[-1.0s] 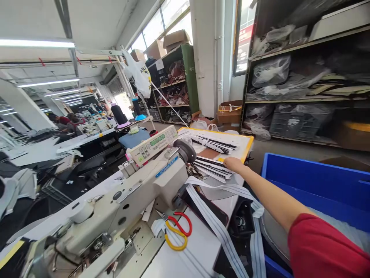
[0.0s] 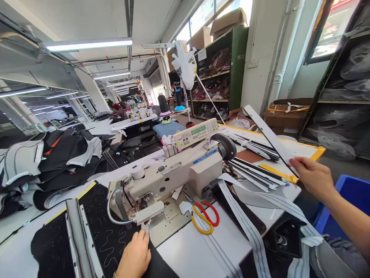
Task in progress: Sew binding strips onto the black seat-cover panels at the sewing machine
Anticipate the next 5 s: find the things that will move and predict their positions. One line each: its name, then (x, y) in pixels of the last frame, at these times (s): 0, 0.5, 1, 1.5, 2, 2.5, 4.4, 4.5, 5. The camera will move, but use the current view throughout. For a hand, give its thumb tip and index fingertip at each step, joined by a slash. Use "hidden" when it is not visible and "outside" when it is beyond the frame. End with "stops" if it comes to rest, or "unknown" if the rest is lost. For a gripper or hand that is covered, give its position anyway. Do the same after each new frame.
black quilted seat-cover panel with gray trim: (95, 243) (90, 276) (95, 269) (99, 266) (100, 275) (102, 266) (106, 265) stops
long white binding strip with black edge: hidden (181, 262) (183, 262) (197, 254) hidden hidden hidden hidden hidden
left hand: (144, 247)/(151, 238) (162, 252)/(165, 259) (179, 275)/(181, 276) (162, 252)/(159, 274) (148, 266)/(149, 267) (151, 260)/(144, 265) stops

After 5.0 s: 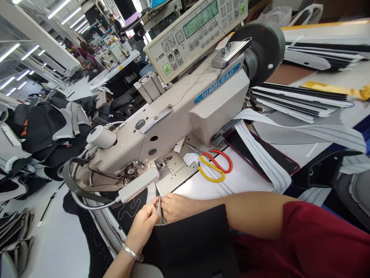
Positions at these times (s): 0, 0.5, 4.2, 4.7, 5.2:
black quilted seat-cover panel with gray trim: (119, 222) (119, 223) (114, 221) (104, 221) (106, 224)
right hand: (162, 219)/(167, 215) (163, 213)/(168, 215) (168, 234)/(158, 231) (166, 234)/(160, 230) (160, 218)/(158, 216)

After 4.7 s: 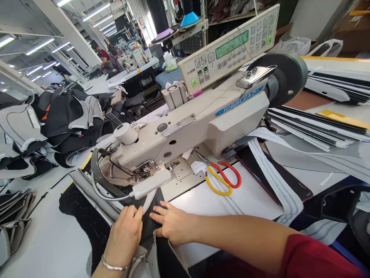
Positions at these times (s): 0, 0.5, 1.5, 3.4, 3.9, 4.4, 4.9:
left hand: (137, 218)/(144, 210) (153, 203)/(156, 204) (157, 200)/(159, 195) (153, 211)/(158, 197) stops
right hand: (165, 239)/(159, 235) (161, 222)/(159, 219) (164, 224)/(163, 220) (162, 234)/(162, 229) (163, 234)/(161, 225) (163, 231)/(159, 222) (161, 236)/(156, 220)

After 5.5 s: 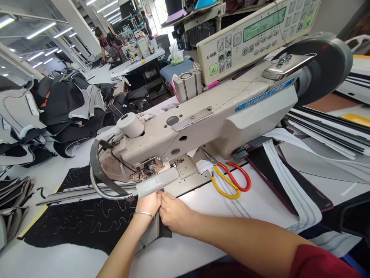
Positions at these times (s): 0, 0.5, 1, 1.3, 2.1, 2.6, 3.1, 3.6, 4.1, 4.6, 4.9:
black quilted seat-cover panel with gray trim: (95, 202) (95, 202) (93, 202) (96, 203) (92, 209) (92, 206) (85, 206) (89, 205) (92, 204) stops
right hand: (162, 216)/(157, 203) (163, 215)/(159, 207) (163, 218)/(160, 212) (166, 222)/(164, 221) (165, 221)/(166, 220) (165, 221)/(163, 217) (163, 221)/(160, 214) (165, 217)/(163, 215) (167, 225)/(167, 224) (161, 223)/(161, 218) (161, 223)/(162, 219)

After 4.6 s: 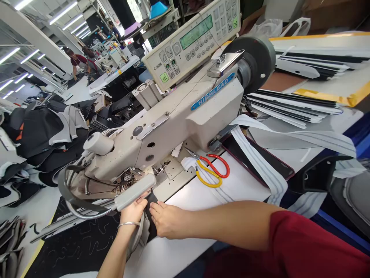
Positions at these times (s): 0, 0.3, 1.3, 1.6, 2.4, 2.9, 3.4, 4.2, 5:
black quilted seat-cover panel with gray trim: (84, 228) (82, 227) (79, 227) (77, 228) (81, 227) (76, 225) (72, 220) (70, 212) (66, 214)
left hand: (145, 199)/(148, 194) (149, 199)/(151, 195) (150, 196)/(152, 192) (150, 196)/(151, 189) (146, 216)/(151, 216) (150, 213)/(155, 211) (147, 198)/(150, 193) (142, 198)/(148, 196) (135, 194)/(139, 186)
right hand: (158, 227)/(157, 223) (157, 227)/(157, 224) (158, 218)/(158, 218) (161, 219)/(163, 221) (159, 232)/(156, 224) (161, 227)/(158, 224) (150, 212)/(148, 206) (150, 210)/(143, 204) (153, 206)/(144, 211)

